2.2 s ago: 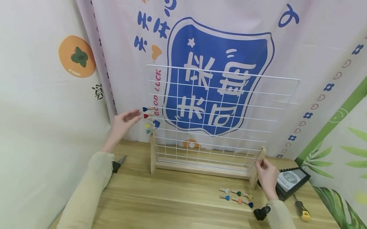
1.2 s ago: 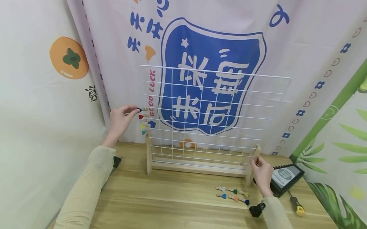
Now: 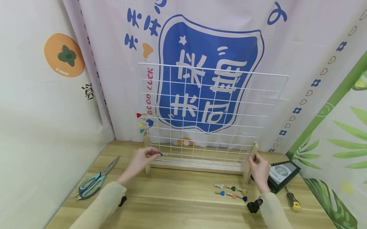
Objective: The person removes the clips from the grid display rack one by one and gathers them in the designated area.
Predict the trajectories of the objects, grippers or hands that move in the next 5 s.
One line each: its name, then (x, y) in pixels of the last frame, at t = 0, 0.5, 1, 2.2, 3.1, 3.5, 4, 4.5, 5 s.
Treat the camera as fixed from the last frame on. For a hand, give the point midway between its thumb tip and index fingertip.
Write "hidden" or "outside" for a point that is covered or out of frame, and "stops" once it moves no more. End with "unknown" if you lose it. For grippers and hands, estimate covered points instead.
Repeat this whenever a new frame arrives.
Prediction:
navy heart wooden clip: (162, 155) (174, 174) (176, 178) stops
red heart wooden clip: (141, 115) (141, 115) (141, 115) (141, 115) (141, 115) (141, 115) (140, 114) (137, 113) (147, 129)
left hand: (155, 154) (168, 173) (170, 176) (167, 175) (131, 121) (134, 115) (133, 114) (129, 113) (139, 130)

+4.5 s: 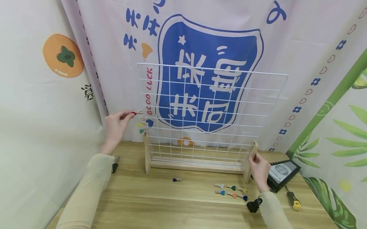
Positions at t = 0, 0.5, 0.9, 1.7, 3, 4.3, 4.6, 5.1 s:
red heart wooden clip: (136, 113) (146, 130) (161, 157) (164, 177) (165, 180) stops
white heart wooden clip: (142, 121) (142, 121) (142, 121) (142, 121) (142, 121) (141, 120) (138, 120) (136, 129)
left hand: (129, 113) (139, 130) (153, 158) (159, 177) (146, 156) (134, 120) (131, 119) (128, 130)

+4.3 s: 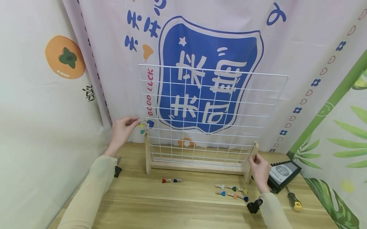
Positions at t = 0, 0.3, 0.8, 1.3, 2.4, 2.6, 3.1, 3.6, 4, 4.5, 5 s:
white heart wooden clip: (142, 121) (139, 120) (137, 130) (150, 159) (157, 179) stops
left hand: (135, 120) (132, 120) (129, 131) (143, 158) (150, 179) (150, 179) (150, 179) (136, 153) (133, 130) (136, 125) (135, 125)

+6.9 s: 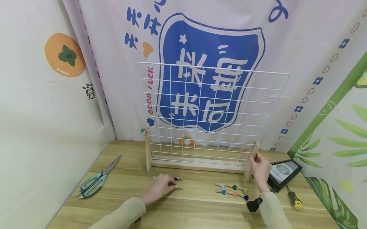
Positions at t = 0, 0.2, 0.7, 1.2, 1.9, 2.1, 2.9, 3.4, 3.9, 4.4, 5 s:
teal heart wooden clip: (144, 130) (144, 130) (144, 130) (144, 130) (144, 130) (144, 130) (141, 136) (156, 165) (164, 185) (166, 187) (166, 187)
left hand: (171, 186) (172, 187) (164, 167) (136, 135) (138, 130) (138, 130) (136, 137) (150, 166) (158, 184) (159, 187) (159, 188)

